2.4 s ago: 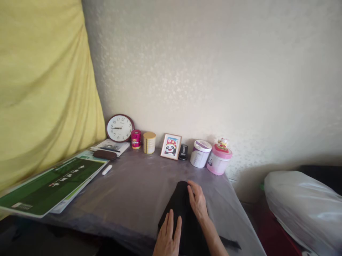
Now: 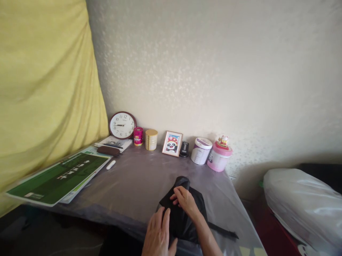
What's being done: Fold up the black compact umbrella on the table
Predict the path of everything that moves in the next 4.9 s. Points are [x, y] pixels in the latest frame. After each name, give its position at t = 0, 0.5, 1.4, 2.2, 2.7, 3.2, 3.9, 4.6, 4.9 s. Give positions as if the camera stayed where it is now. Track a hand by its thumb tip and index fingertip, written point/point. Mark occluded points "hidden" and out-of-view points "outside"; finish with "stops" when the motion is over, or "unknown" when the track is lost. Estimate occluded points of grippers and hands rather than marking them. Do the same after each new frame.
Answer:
left hand: [168, 236]/[170, 210] [175, 228]/[176, 221] [173, 237]/[179, 209] [168, 243]/[177, 206] [167, 244]/[177, 208] [168, 245]/[177, 208] [168, 246]/[173, 212] [172, 233]/[178, 210] [168, 240]/[177, 207]
right hand: [175, 189]/[172, 193] [173, 192]/[170, 196] [182, 183]/[178, 180] [205, 199]/[203, 199] [204, 194]/[202, 197] [198, 191]/[197, 197] [181, 182]/[181, 181] [175, 186]/[173, 189] [173, 193]/[168, 194]

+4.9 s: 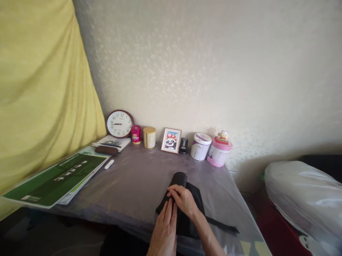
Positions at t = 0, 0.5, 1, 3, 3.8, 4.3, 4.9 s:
black compact umbrella: [178, 202] [178, 201] [178, 202] [186, 201] [188, 205] stops
left hand: [168, 238]/[176, 205] [163, 246]/[173, 204] [160, 233]/[170, 200] [175, 230]/[174, 198] [176, 235]/[175, 201] [177, 237]/[176, 205] [182, 233]/[185, 207]
right hand: [171, 190]/[167, 192] [179, 177]/[175, 176] [196, 202]/[192, 196] [195, 208]/[196, 204] [203, 192]/[204, 196] [181, 182]/[181, 181] [178, 186]/[175, 188]

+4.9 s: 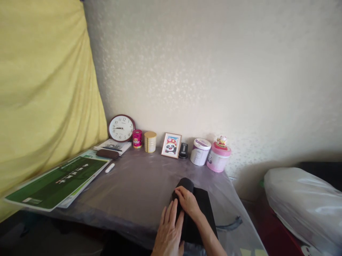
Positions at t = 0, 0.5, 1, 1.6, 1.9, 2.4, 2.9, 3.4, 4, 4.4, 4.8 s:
left hand: [181, 239]/[185, 211] [179, 241]/[179, 214] [173, 237]/[177, 210] [171, 239]/[177, 210] [170, 239]/[177, 210] [171, 237]/[177, 211] [175, 239]/[174, 215] [178, 233]/[179, 216] [175, 237]/[182, 209] [174, 236]/[178, 209] [176, 236]/[178, 209]
right hand: [178, 190]/[174, 192] [176, 193]/[171, 193] [178, 191]/[174, 194] [209, 194]/[208, 194] [204, 202]/[205, 200] unknown

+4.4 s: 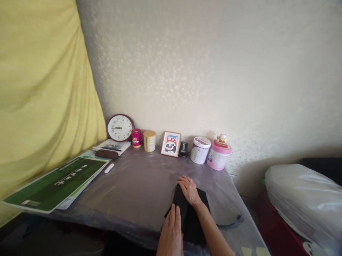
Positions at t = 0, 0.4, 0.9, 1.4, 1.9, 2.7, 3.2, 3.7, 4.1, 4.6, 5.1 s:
left hand: [175, 236]/[178, 208] [176, 236]/[178, 208] [173, 244]/[177, 207] [173, 246]/[177, 209] [173, 246]/[176, 210] [173, 246]/[173, 210] [172, 243]/[172, 210] [172, 243]/[172, 212] [175, 242]/[176, 208] [173, 246]/[179, 209] [177, 251]/[186, 210]
right hand: [181, 183]/[176, 184] [206, 188]/[203, 186] [204, 202]/[205, 200] [190, 192]/[189, 190] [180, 192]/[181, 187] [176, 196]/[173, 198] [182, 182]/[178, 180] [176, 194]/[171, 199] [176, 193]/[171, 199] [182, 183]/[178, 182] [188, 184]/[185, 181]

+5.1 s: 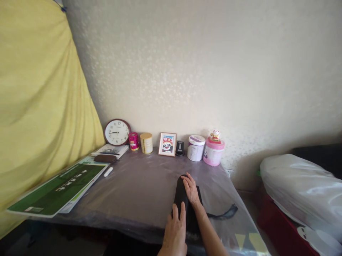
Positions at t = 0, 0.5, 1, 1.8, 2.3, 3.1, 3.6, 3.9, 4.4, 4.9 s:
black compact umbrella: [184, 203] [182, 203] [180, 203] [180, 201] stops
left hand: [175, 241]/[182, 204] [169, 235]/[175, 202] [168, 233]/[171, 201] [170, 232]/[171, 201] [170, 232]/[170, 202] [169, 233]/[171, 199] [170, 233]/[167, 205] [169, 234]/[167, 206] [170, 231]/[167, 205] [170, 231]/[167, 205]
right hand: [185, 181]/[181, 178] [181, 179]/[177, 177] [173, 182]/[170, 183] [195, 190]/[196, 190] [179, 185]/[181, 182] [172, 187]/[170, 191] [171, 194]/[167, 195] [172, 183]/[168, 186] [194, 178]/[191, 180] [186, 189]/[187, 186]

